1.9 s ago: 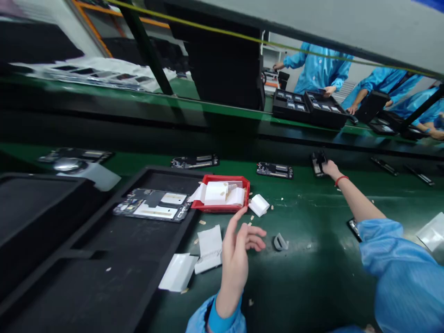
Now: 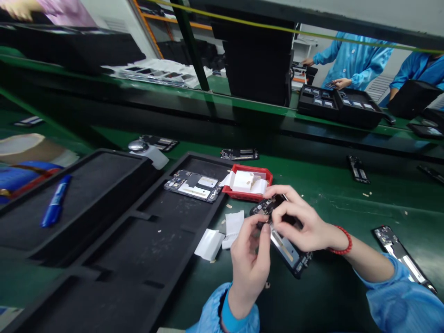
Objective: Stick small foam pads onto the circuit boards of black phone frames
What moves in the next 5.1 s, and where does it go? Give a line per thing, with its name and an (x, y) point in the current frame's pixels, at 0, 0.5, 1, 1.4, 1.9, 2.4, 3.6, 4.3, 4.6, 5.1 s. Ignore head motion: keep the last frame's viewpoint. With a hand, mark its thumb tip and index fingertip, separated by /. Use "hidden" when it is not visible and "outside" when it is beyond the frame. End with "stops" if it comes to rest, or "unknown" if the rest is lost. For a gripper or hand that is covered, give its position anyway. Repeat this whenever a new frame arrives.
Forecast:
black phone frame: (281, 235) (265, 248) (271, 240) (269, 236) (268, 234) (269, 229) (269, 226) (343, 173) stops
black phone frame: (239, 154) (239, 154) (239, 154) (239, 154) (239, 154) (239, 154) (239, 154) (267, 157) (273, 162) (273, 213)
left hand: (265, 224)/(266, 221) (249, 224)/(241, 212) (262, 228)/(252, 217) (261, 227)/(248, 217) (259, 228)/(245, 214) (262, 226)/(247, 212) (246, 220)/(242, 200) (248, 206)/(244, 197) (248, 203)/(243, 191) (266, 224)/(261, 218)
right hand: (275, 212)/(275, 218) (269, 178)/(259, 176) (273, 229)/(275, 233) (275, 226)/(275, 227) (271, 228)/(272, 230) (272, 225)/(273, 230) (282, 234)/(290, 192) (275, 144)/(276, 138) (274, 181)/(278, 163) (269, 213)/(268, 216)

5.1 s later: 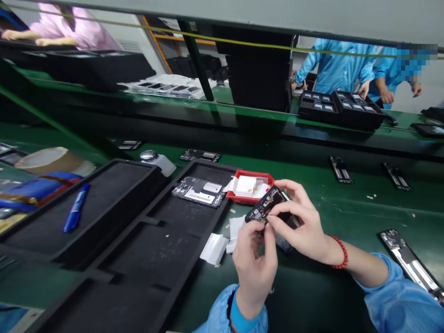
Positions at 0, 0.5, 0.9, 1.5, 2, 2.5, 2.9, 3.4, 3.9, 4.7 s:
black phone frame: (273, 216) (273, 222) (261, 234) (259, 245) (259, 242) (255, 219) (233, 196) (273, 234) (276, 236) (278, 235)
left hand: (267, 227)/(262, 221) (261, 230)/(267, 226) (236, 226)/(240, 220) (243, 233)/(240, 231) (244, 230)/(242, 226) (239, 227)/(239, 212) (238, 211)/(253, 194) (266, 222)/(257, 198) (266, 225)/(255, 204) (265, 226)/(251, 203)
right hand: (269, 216)/(268, 219) (262, 221)/(264, 223) (268, 170)/(264, 180) (272, 196)/(270, 197) (282, 198)/(280, 204) (274, 210)/(270, 211) (285, 211)/(282, 214) (275, 219)/(278, 221) (279, 220)/(280, 225) (281, 222)/(281, 226)

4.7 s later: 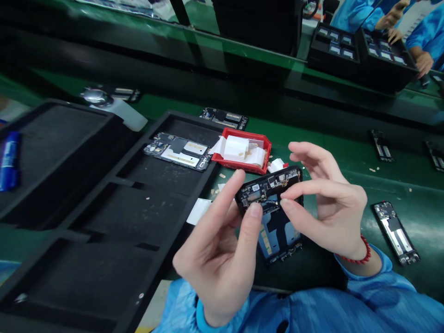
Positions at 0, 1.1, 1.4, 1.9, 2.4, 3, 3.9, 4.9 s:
black phone frame: (273, 215) (275, 214) (277, 211) (275, 209) (273, 205) (276, 206) (335, 134) (359, 134)
black phone frame: (224, 117) (224, 117) (224, 117) (224, 117) (224, 117) (224, 117) (224, 117) (257, 181)
left hand: (257, 202)/(235, 172) (259, 203)/(235, 179) (258, 201)/(235, 185) (266, 196)/(239, 177) (264, 191)/(236, 169) (267, 192)/(243, 169) (236, 183)/(234, 168) (259, 186)/(255, 169)
right hand: (279, 199)/(280, 206) (276, 199)/(279, 209) (277, 196)/(280, 208) (278, 197)/(279, 206) (285, 197)/(275, 202) (276, 197)/(282, 194) (331, 112)/(333, 107) (267, 208)/(271, 177)

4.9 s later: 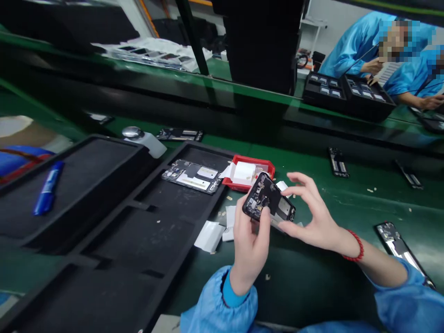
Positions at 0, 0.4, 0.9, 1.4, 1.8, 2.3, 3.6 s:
black phone frame: (270, 203) (274, 212) (275, 217) (267, 219) (264, 222) (259, 224) (248, 221)
left hand: (267, 207)/(263, 192) (264, 222)/(269, 218) (261, 220)/(269, 214) (244, 208)/(248, 206) (247, 209)/(251, 209) (246, 213)/(250, 213) (252, 230)/(249, 229)
right hand: (274, 228)/(278, 199) (272, 214)/(268, 217) (269, 210)/(267, 214) (284, 164)/(284, 177) (254, 202)/(252, 206) (258, 215)/(264, 221) (265, 221)/(280, 242)

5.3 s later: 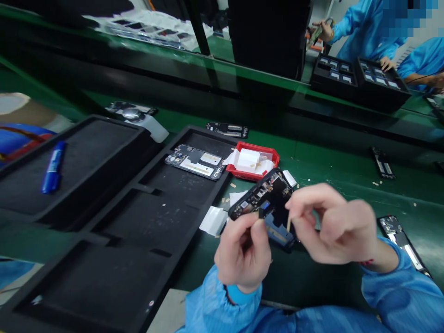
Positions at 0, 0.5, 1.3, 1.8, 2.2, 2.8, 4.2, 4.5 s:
black phone frame: (268, 209) (258, 217) (277, 215) (279, 219) (280, 218) (280, 219) (285, 221) (285, 222)
left hand: (252, 214)/(251, 214) (239, 206)/(219, 192) (266, 200)/(254, 185) (266, 204)/(250, 183) (269, 206)/(252, 184) (269, 205)/(253, 183) (264, 210)/(248, 184) (262, 207)/(249, 183)
right hand: (297, 209)/(314, 238) (266, 154)/(263, 158) (276, 200)/(278, 207) (279, 201)/(280, 212) (280, 201)/(281, 214) (280, 201)/(282, 215) (283, 199)/(286, 195) (283, 199)/(283, 194)

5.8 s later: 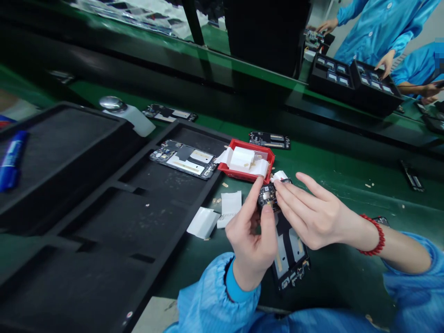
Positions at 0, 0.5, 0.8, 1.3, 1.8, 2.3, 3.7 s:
black phone frame: (283, 235) (281, 229) (282, 231) (281, 226) (281, 224) (281, 224) (289, 223)
left hand: (266, 204)/(264, 175) (260, 212)/(252, 187) (259, 216)/(250, 192) (260, 217)/(250, 192) (267, 213)/(253, 188) (270, 210)/(256, 187) (266, 214)/(259, 185)
right hand: (291, 214)/(276, 197) (286, 202)/(287, 206) (276, 212)/(282, 216) (280, 210)/(284, 223) (281, 210)/(286, 225) (282, 210)/(286, 222) (282, 205)/(293, 201)

